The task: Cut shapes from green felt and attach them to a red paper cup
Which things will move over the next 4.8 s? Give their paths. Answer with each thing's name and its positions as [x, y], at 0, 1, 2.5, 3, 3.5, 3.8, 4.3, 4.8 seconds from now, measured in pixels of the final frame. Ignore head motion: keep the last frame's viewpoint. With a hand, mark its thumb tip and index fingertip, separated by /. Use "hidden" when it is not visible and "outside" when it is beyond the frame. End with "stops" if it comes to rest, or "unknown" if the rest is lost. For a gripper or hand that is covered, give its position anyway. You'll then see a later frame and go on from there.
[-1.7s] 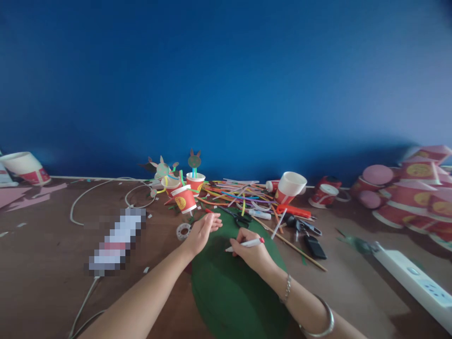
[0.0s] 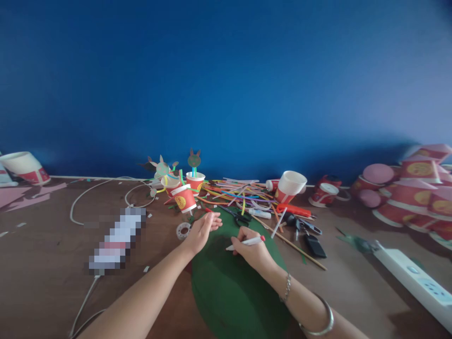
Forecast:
left hand: [212, 214]/[221, 216] [214, 215]/[220, 222] [215, 221]/[221, 225] stops

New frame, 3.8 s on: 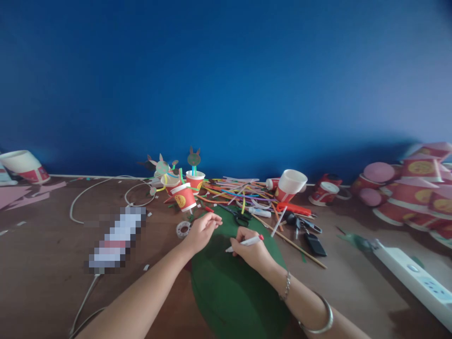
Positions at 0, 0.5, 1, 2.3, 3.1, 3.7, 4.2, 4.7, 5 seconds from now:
white marker with red end: [245, 243] [246, 242] [246, 242] [245, 243] [247, 231] stops
right hand: [233, 240]/[239, 247] [234, 238]/[240, 245] [233, 239]/[239, 246] [232, 237]/[239, 244] [233, 226]/[239, 233] [231, 229]/[237, 237] [233, 229]/[239, 237] stops

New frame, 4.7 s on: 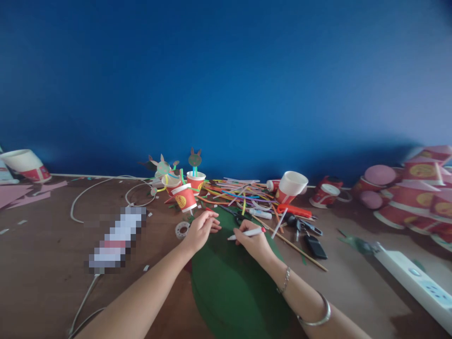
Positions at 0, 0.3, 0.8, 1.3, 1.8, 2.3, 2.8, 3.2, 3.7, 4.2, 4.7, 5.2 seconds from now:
white marker with red end: [246, 234] [246, 233] [247, 234] [243, 236] [240, 237] [239, 237] [239, 237] [239, 237] [243, 230] [247, 230] [246, 233] [238, 251]
left hand: [215, 217]/[218, 217] [215, 217]/[218, 217] [215, 218]/[218, 218] [214, 214]/[217, 216] [205, 206]/[213, 211] [206, 206]/[213, 211] [206, 207]/[213, 211] [206, 207]/[213, 211] [206, 207]/[213, 211] [205, 207]/[214, 210] [208, 209]/[216, 212] [209, 209]/[217, 212]
right hand: [235, 230]/[240, 238] [235, 229]/[240, 237] [237, 230]/[241, 237] [233, 230]/[239, 238] [230, 233]/[235, 240] [229, 233]/[234, 240] [228, 233]/[233, 240] [228, 233]/[233, 240] [234, 223]/[235, 231] [237, 221]/[233, 226] [235, 225]/[230, 228] [224, 248]/[230, 253]

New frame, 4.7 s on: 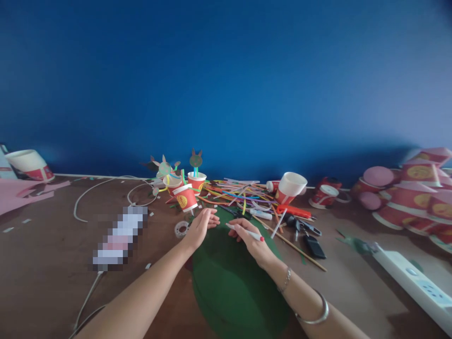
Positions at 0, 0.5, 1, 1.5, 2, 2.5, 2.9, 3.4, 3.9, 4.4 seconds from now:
white marker with red end: [246, 233] [238, 250] [238, 250] [237, 250] [235, 253] [239, 250] stops
left hand: [209, 209]/[217, 212] [210, 209]/[217, 212] [210, 209]/[217, 213] [210, 209]/[217, 213] [211, 209]/[217, 213] [211, 209]/[217, 212] [211, 209]/[217, 213] [210, 209]/[217, 214] [214, 212]/[215, 220] [217, 215]/[217, 222]
right hand: [236, 225]/[231, 228] [224, 247]/[231, 252] [225, 246]/[231, 253] [223, 248]/[230, 254] [222, 251]/[229, 256] [226, 248]/[232, 254] stops

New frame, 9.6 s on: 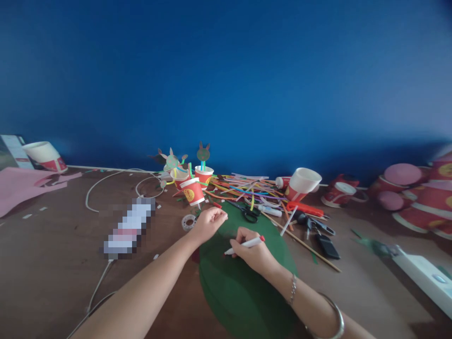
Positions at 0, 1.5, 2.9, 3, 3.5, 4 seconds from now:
white marker with red end: [245, 246] [245, 245] [237, 254] [236, 254] stops
right hand: [232, 241]/[239, 248] [233, 240]/[240, 247] [223, 250]/[231, 256] [222, 251]/[230, 256] [222, 253]/[229, 258] [220, 256]/[228, 261]

